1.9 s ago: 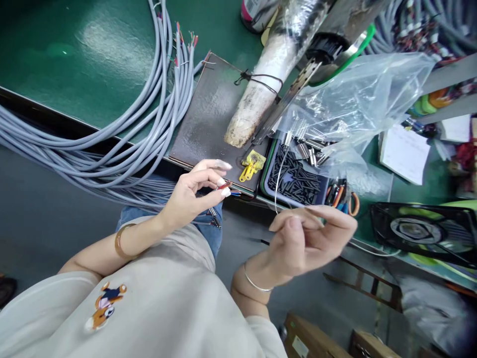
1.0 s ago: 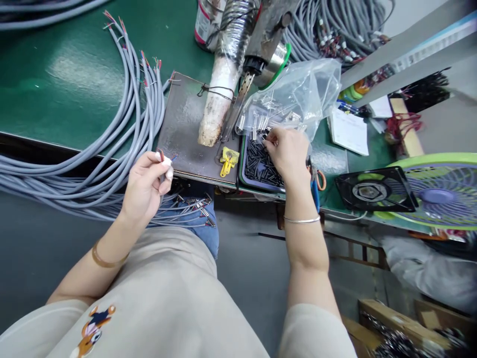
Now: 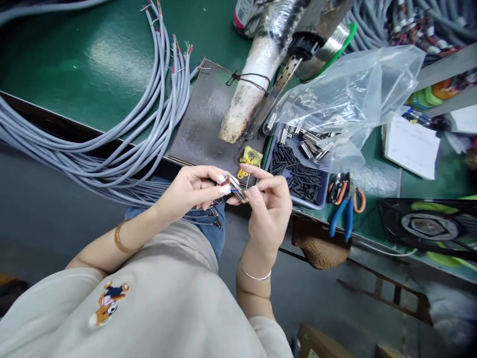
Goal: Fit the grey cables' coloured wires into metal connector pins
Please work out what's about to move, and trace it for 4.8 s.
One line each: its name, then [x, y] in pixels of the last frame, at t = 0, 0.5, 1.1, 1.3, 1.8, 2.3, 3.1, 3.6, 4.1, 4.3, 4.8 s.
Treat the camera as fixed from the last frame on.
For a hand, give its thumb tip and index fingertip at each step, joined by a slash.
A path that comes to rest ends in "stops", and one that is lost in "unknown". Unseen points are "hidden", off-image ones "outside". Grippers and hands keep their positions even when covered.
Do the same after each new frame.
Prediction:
grey cable with coloured wire ends: [225, 186] [220, 167] [225, 162] [225, 161] stops
metal multi-pin connector: [238, 188] [247, 174] [240, 166] [241, 163] [243, 160] [241, 163] [241, 160] [240, 159] [242, 159] [241, 159] [238, 160]
left hand: [233, 192]/[221, 188] [230, 176]/[217, 174] [236, 171]/[220, 169] [236, 168]/[220, 167] [237, 163]/[222, 163] [235, 168]/[220, 166] [234, 165]/[222, 164] [232, 161]/[224, 162] [232, 162]/[227, 166] [231, 163]/[226, 165] [232, 164]/[221, 166]
right hand: [247, 187]/[251, 194] [249, 189]/[250, 187] [245, 182]/[245, 184] [245, 180]/[245, 180] [243, 175]/[245, 175] [244, 179]/[247, 179] [243, 175]/[244, 177] [240, 174]/[242, 176] [240, 170]/[245, 172] [238, 172]/[243, 176] [239, 173]/[242, 175]

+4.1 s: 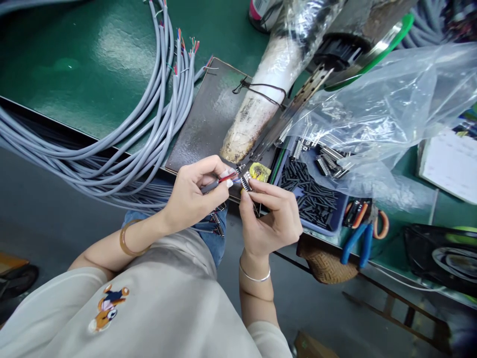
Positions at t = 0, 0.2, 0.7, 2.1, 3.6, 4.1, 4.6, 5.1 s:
grey cable with coloured wire ends: [227, 178] [226, 177] [224, 178] [225, 182] [217, 200] [213, 211] [221, 204] [220, 202]
metal multi-pin connector: [244, 179] [243, 179] [239, 180] [240, 187] [227, 200] [227, 208] [226, 199] [225, 200]
left hand: [232, 183]/[227, 187] [231, 183]/[225, 185] [233, 184]/[219, 187] [231, 191]/[223, 185] [218, 207]/[219, 200] [209, 207]/[206, 207] [221, 210]/[216, 202] [220, 210]/[219, 204]
right hand: [242, 190]/[246, 195] [239, 192]/[244, 199] [240, 193]/[243, 198] [241, 199]/[244, 204] [223, 212]/[220, 213] [220, 226]/[219, 222] [233, 209]/[228, 208] [224, 204]/[224, 197]

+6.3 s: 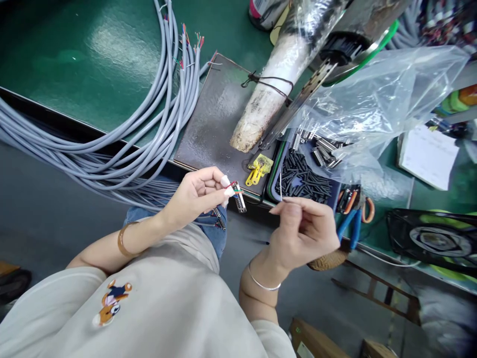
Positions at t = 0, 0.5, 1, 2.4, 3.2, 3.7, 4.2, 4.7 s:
grey cable with coloured wire ends: [229, 187] [232, 204] [236, 182] [240, 165] stops
metal multi-pin connector: [238, 197] [243, 191] [241, 174] [247, 163] [247, 164] [249, 163] [248, 163] [245, 164]
thin silver solder wire: [281, 182] [274, 171] [276, 163] [286, 156] [286, 155] stops
left hand: [244, 202]/[226, 191] [237, 208]/[237, 211] [241, 188]/[228, 183] [247, 172]/[233, 171] [246, 171]/[232, 170] [246, 170]/[234, 168] [243, 170]/[232, 169] [241, 171]/[231, 170]
right hand: [279, 199]/[273, 196] [252, 194]/[249, 185] [252, 194]/[256, 194] [253, 184]/[255, 186] [251, 184]/[255, 188] [250, 181]/[253, 184] [249, 177]/[252, 181] [246, 179]/[251, 186]

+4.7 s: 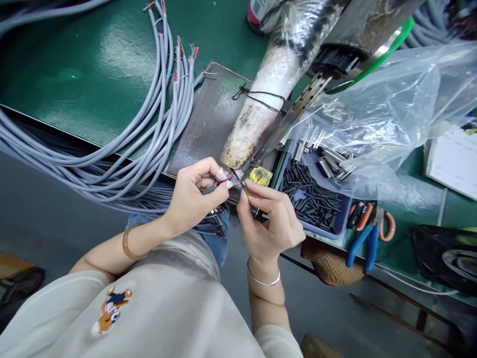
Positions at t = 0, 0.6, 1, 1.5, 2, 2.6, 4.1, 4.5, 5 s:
grey cable with coloured wire ends: [230, 180] [228, 189] [226, 185] [229, 186] [233, 184] [230, 194] [222, 204] [216, 210] [226, 190]
metal multi-pin connector: [238, 179] [238, 187] [235, 186] [240, 183] [244, 182] [244, 200] [236, 196] [229, 203] [236, 189]
thin silver solder wire: [278, 169] [276, 173] [275, 175] [278, 172] [279, 171] [280, 178] [276, 177] [271, 181] [274, 169]
left hand: [233, 187]/[222, 186] [237, 194]/[221, 191] [234, 191]/[219, 189] [237, 192]/[225, 189] [240, 191]/[227, 186] [240, 203]/[223, 196] [219, 218]/[221, 208] [209, 220]/[208, 213] [234, 198]/[219, 196]
right hand: [240, 194]/[243, 203] [283, 219]/[317, 215] [241, 205]/[243, 209] [246, 199]/[248, 204] [246, 197]/[248, 202] [248, 219]/[254, 225] [240, 212]/[242, 215] [232, 218]/[235, 225] [238, 208]/[240, 215]

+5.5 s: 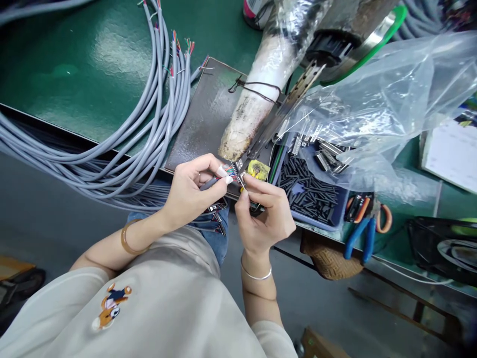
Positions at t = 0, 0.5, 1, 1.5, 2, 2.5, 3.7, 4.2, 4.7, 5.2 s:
grey cable with coloured wire ends: [228, 174] [227, 175] [227, 174] [228, 173] [227, 200] [225, 213] [241, 273] [231, 205] [230, 208] [221, 214]
metal multi-pin connector: [238, 174] [235, 176] [236, 175] [237, 174] [250, 193] [248, 211] [256, 281] [243, 207] [242, 213] [240, 208]
thin silver solder wire: [273, 151] [275, 149] [272, 151] [274, 147] [274, 164] [264, 180] [266, 186] stops
small black heat-shrink sleeve: hidden hidden hidden hidden hidden hidden [314, 188] [254, 217] [240, 211] [230, 215]
left hand: [234, 180]/[223, 182] [233, 183]/[222, 183] [229, 179]/[220, 181] [228, 179]/[222, 182] [231, 206]/[227, 195] [225, 225]/[228, 216] [238, 276]/[240, 286] [234, 212]/[228, 207] [232, 217]/[228, 214] [228, 228]/[231, 207]
right hand: [240, 192]/[242, 196] [237, 195]/[238, 202] [239, 191]/[239, 196] [234, 190]/[236, 196] [247, 205]/[251, 210] [246, 218]/[249, 222] [296, 179]/[296, 182] [262, 218]/[257, 217] [247, 209]/[242, 216] [227, 217]/[225, 212]

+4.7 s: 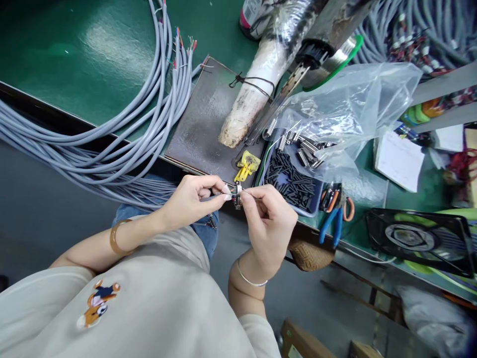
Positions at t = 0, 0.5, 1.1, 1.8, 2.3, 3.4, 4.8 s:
grey cable with coloured wire ends: [227, 193] [219, 198] [225, 194] [224, 178] [223, 169] [226, 159] [221, 169]
metal multi-pin connector: [238, 197] [236, 192] [234, 187] [234, 175] [232, 165] [235, 160] [230, 165]
thin silver solder wire: [265, 161] [265, 161] [263, 162] [272, 177] [266, 152] [266, 136] [272, 162]
small black heat-shrink sleeve: [236, 194] [227, 198] [206, 202] [207, 188] [207, 178] [211, 169] hidden
left hand: [229, 200]/[225, 198] [226, 210]/[228, 192] [225, 198]/[226, 205] [227, 187]/[223, 187] [222, 174]/[223, 177] [225, 166]/[224, 169] [223, 174]/[220, 173]
right hand: [243, 192]/[238, 199] [224, 200]/[223, 196] [239, 192]/[235, 181] [294, 203]/[305, 199] [238, 185]/[240, 187] [237, 173]/[240, 178] [285, 200]/[303, 188]

